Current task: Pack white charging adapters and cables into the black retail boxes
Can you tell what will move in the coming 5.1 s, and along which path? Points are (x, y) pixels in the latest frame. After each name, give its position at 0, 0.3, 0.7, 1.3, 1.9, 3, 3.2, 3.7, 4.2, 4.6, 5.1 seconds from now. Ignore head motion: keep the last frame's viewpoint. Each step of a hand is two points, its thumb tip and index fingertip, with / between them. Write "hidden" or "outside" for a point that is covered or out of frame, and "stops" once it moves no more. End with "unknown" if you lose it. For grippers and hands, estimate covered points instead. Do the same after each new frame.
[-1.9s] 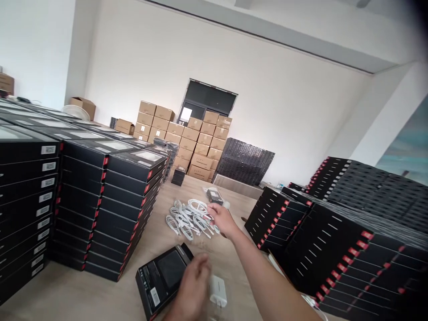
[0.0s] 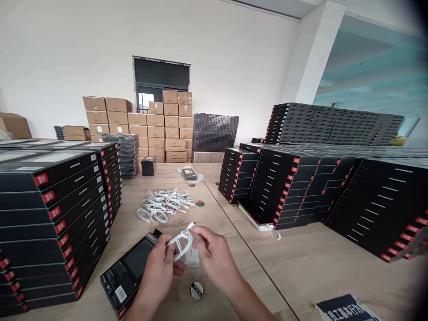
coiled white cable: (181, 244) (184, 243) (185, 244) (192, 277) (183, 261) (213, 252) (216, 252) (209, 240) (185, 246) (183, 245) (179, 246)
clear tray with white charger: (194, 269) (194, 269) (194, 269) (194, 269) (194, 269) (194, 269) (194, 269) (191, 239) (175, 235) (173, 234) (169, 234)
left hand: (180, 240)/(178, 244) (184, 241)/(182, 247) (183, 241)/(186, 242) (202, 292)/(196, 282) (193, 274)/(190, 277) (181, 255)/(173, 269) (183, 281)/(178, 289) (190, 249)/(177, 234) (180, 242)/(178, 236) (178, 240)/(177, 232) (177, 239)/(174, 235)
right hand: (195, 239)/(188, 236) (200, 225)/(196, 227) (204, 222)/(205, 219) (202, 279)/(198, 276) (187, 255)/(189, 254) (219, 215)/(215, 235) (221, 215)/(217, 236) (219, 216)/(208, 227) (186, 241)/(189, 214) (193, 233)/(185, 226) (184, 234)/(180, 227)

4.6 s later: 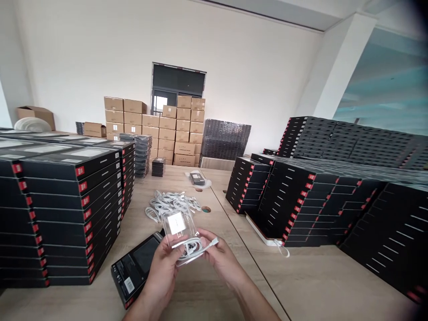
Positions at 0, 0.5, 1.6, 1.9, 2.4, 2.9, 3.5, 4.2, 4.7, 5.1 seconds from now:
coiled white cable: (191, 249) (187, 249) (187, 243) (186, 243) (188, 243) (185, 259) (185, 270) (178, 273) (175, 271) (179, 272)
clear tray with white charger: (182, 236) (182, 236) (189, 231) (188, 230) (188, 232) (182, 246) (181, 253) (169, 252) (161, 257) (168, 259)
left hand: (188, 243)/(186, 235) (186, 242)/(182, 238) (190, 249)/(185, 232) (188, 249)/(184, 231) (188, 245)/(182, 233) (178, 235)/(178, 225) (186, 246)/(182, 226) (179, 246)/(179, 231) (172, 247)/(172, 226) (175, 250)/(174, 226)
right hand: (202, 238)/(194, 230) (192, 238)/(188, 231) (193, 242)/(187, 235) (195, 241)/(191, 227) (204, 229)/(203, 232) (200, 234)/(196, 232) (193, 238)/(187, 234) (193, 252)/(180, 235) (190, 252)/(177, 231) (188, 248)/(180, 228)

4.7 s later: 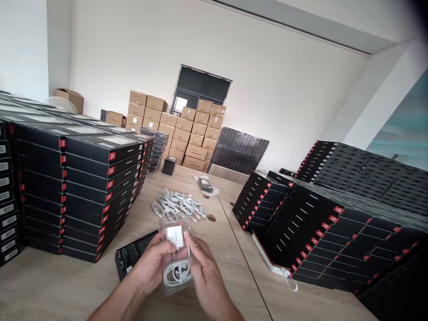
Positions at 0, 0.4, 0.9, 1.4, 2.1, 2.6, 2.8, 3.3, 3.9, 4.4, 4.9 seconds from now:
coiled white cable: (177, 272) (181, 275) (174, 264) (175, 277) (196, 242) (189, 236) (191, 242) hidden hidden hidden hidden
clear tray with white charger: (176, 256) (180, 259) (173, 247) (176, 257) (206, 239) (202, 233) (204, 234) (204, 242) (201, 250) (200, 266) (199, 266)
black retail box: (135, 255) (135, 255) (135, 255) (135, 255) (149, 257) (159, 250) (162, 251) (179, 253) (202, 271) (202, 265) (203, 266)
left hand: (179, 248)/(181, 226) (180, 251)/(182, 227) (172, 240)/(172, 215) (177, 249)/(182, 227) (164, 262)/(170, 236) (173, 256)/(183, 221) (173, 258)/(185, 221) (177, 269)/(190, 224) (198, 271)/(185, 218) (191, 251)/(195, 239) (189, 248)/(189, 234)
right hand: (194, 257)/(185, 232) (192, 252)/(187, 230) (187, 261)/(185, 237) (191, 258)/(190, 236) (225, 241)/(228, 232) (221, 238)/(225, 226) (223, 239)/(224, 225) (224, 243)/(216, 228) (227, 242)/(215, 241) (222, 247)/(221, 246) (217, 251)/(218, 245)

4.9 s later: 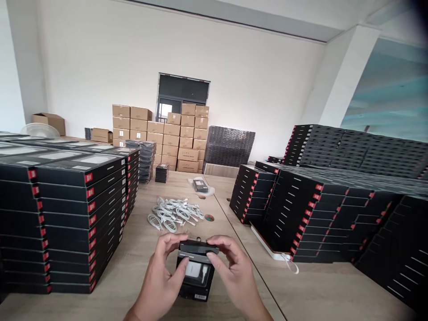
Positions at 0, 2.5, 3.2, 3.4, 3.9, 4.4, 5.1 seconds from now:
black retail box: (196, 271) outside stops
coiled white cable: hidden hidden hidden (180, 218) (179, 258) (189, 267) (193, 262)
left hand: (183, 256)/(182, 241) outside/(136, 310) (170, 264)/(176, 259) (166, 244)/(167, 245) (180, 251)/(181, 259) (194, 277)/(187, 268) (188, 258)/(190, 271)
right hand: (210, 252)/(211, 246) (193, 253)/(189, 253) (178, 220)/(174, 218) (181, 216)/(176, 220) (199, 245)/(198, 234) (198, 251)/(192, 252) (210, 245)/(205, 253)

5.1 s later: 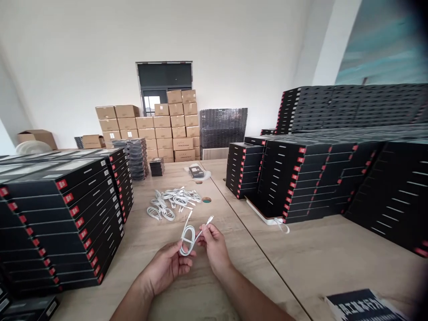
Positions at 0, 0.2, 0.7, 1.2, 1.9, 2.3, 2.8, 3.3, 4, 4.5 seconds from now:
coiled white cable: (188, 240) (186, 237) (180, 236) (179, 241) (184, 246) (191, 243) (181, 234) (185, 245) (180, 240) (182, 238)
left hand: (183, 237)/(186, 248) (183, 238)/(183, 249) (174, 228)/(173, 245) (171, 230)/(171, 248) (182, 239)/(179, 254) (185, 240)/(186, 255) (178, 236)/(183, 241) (184, 247)/(188, 255) (178, 235)/(175, 250) (175, 233)/(177, 248)
right hand: (202, 222)/(200, 230) (198, 222)/(199, 233) (192, 228)/(197, 240) (188, 250)/(191, 257) (190, 230)/(186, 232) (207, 217)/(206, 219) (185, 234)/(183, 242) (188, 234)/(187, 228) (198, 222)/(195, 222) (190, 244)/(193, 253)

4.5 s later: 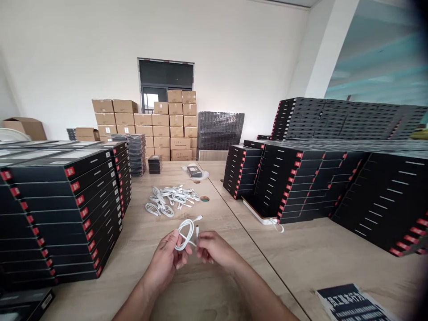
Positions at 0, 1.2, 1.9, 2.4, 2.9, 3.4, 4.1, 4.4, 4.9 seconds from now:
coiled white cable: (185, 234) (186, 240) (183, 237) (182, 240) (182, 241) (181, 237) (187, 265) (187, 257) (188, 245)
left hand: (180, 228)/(180, 244) (183, 233)/(181, 247) (187, 236)/(183, 247) (188, 242)/(186, 248) (179, 245)/(181, 248) (180, 243)/(179, 246) (186, 273)/(186, 271) (186, 264)/(191, 260) (190, 253)/(193, 249)
right hand: (193, 240)/(196, 249) (219, 210)/(215, 225) (190, 238)/(188, 241) (193, 235)/(190, 238) (190, 239)/(188, 242) (192, 238)/(190, 242) (197, 237)/(195, 245) (198, 251)/(199, 254) (191, 243)/(194, 241)

